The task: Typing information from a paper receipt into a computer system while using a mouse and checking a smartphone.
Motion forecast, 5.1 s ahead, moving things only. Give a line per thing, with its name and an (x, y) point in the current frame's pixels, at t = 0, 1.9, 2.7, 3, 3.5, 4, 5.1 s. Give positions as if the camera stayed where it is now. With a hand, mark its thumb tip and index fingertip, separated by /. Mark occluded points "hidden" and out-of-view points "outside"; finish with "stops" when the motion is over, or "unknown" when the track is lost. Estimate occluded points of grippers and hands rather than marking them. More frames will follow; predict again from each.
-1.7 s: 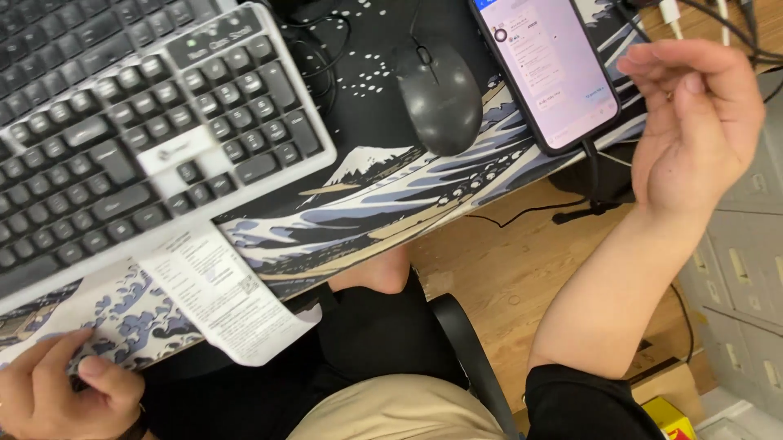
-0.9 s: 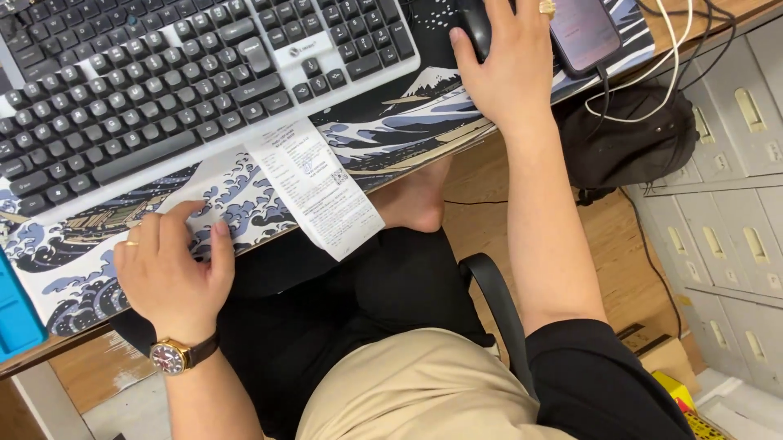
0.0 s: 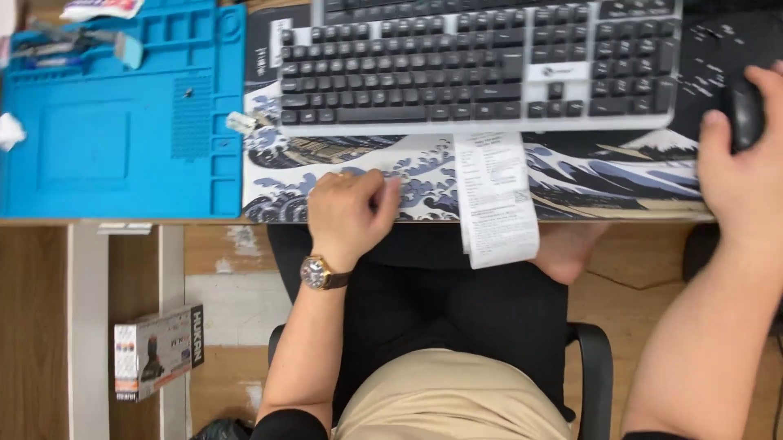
black computer mouse: (749, 112) (730, 123) (731, 125) (726, 132) (630, 180) hidden hidden
left hand: (392, 177)/(376, 208) (281, 173)/(309, 200) (288, 177)/(318, 204) (290, 153)/(305, 163) (362, 131)/(311, 90) (338, 123)/(311, 113) (339, 111)/(332, 95)
right hand: (730, 120)/(759, 72) (709, 124)/(724, 93) (712, 118)/(738, 83) (706, 127)/(729, 91) (440, 120)/(463, 49) (348, 123)/(372, 72) (620, 90)/(615, 63)

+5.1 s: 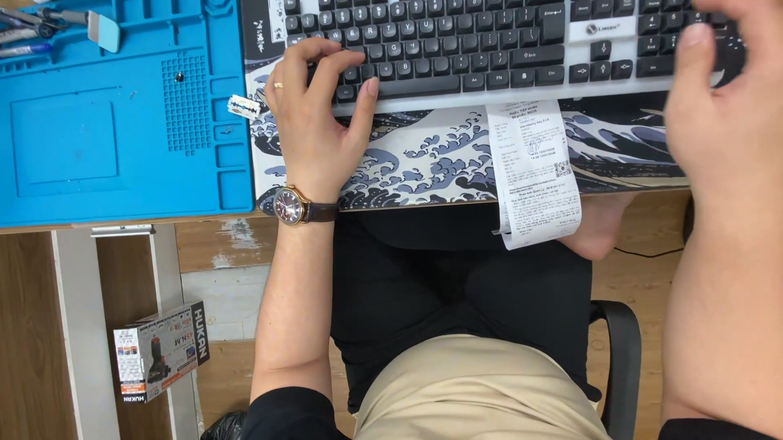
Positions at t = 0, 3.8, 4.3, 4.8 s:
left hand: (372, 79)/(360, 60) (413, 68)/(410, 38) (405, 54)/(384, 10) (452, 56)/outside

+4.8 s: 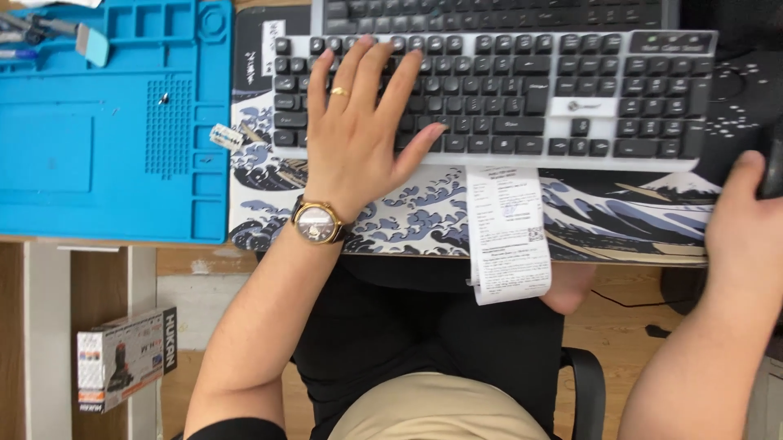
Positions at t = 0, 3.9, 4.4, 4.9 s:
left hand: (444, 120)/(417, 55) (440, 133)/(416, 74) (438, 132)/(414, 75) (379, 142)/(344, 88)

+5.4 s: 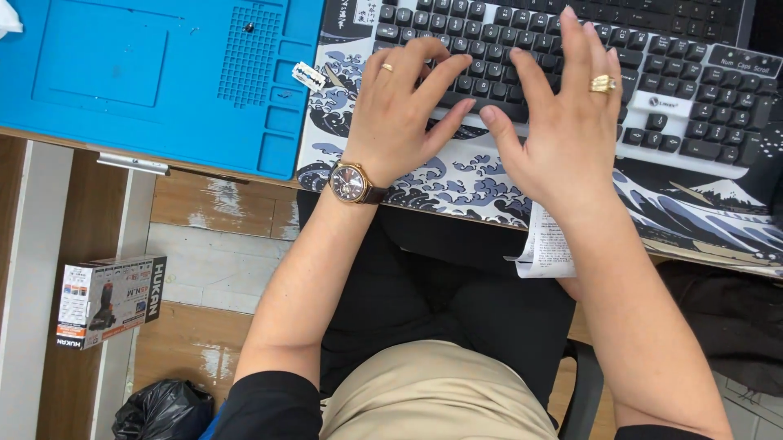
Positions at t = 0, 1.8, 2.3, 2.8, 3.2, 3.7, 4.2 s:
left hand: (470, 94)/(464, 57) (497, 71)/(477, 27) (494, 70)/(478, 34) (503, 93)/(486, 53) (507, 177)/(504, 111) (484, 215)/(468, 136) (476, 125)/(471, 62)

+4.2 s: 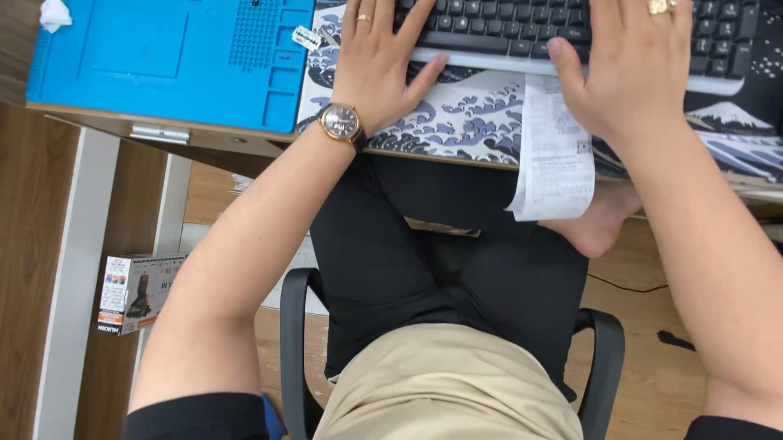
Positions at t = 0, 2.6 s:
left hand: (446, 53)/outside (434, 23)/outside
right hand: (556, 34)/outside (429, 13)/outside

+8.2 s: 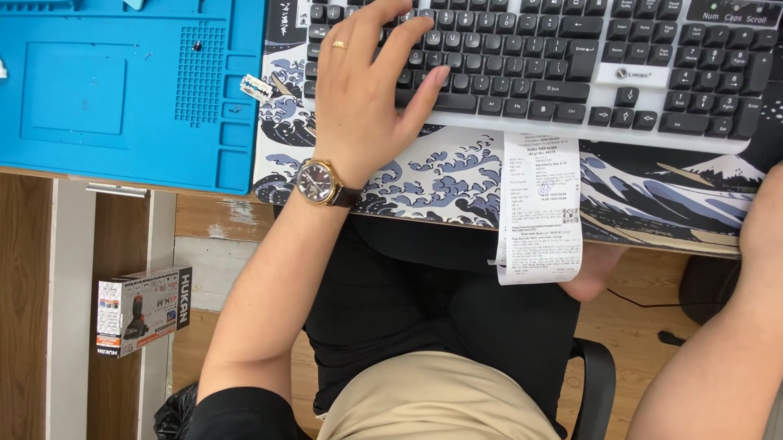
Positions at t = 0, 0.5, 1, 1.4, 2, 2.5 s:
left hand: (439, 66)/(426, 29) (444, 67)/(433, 45) (498, 106)/(480, 6) (497, 97)/outside (493, 94)/(475, 6) (492, 94)/(475, 8)

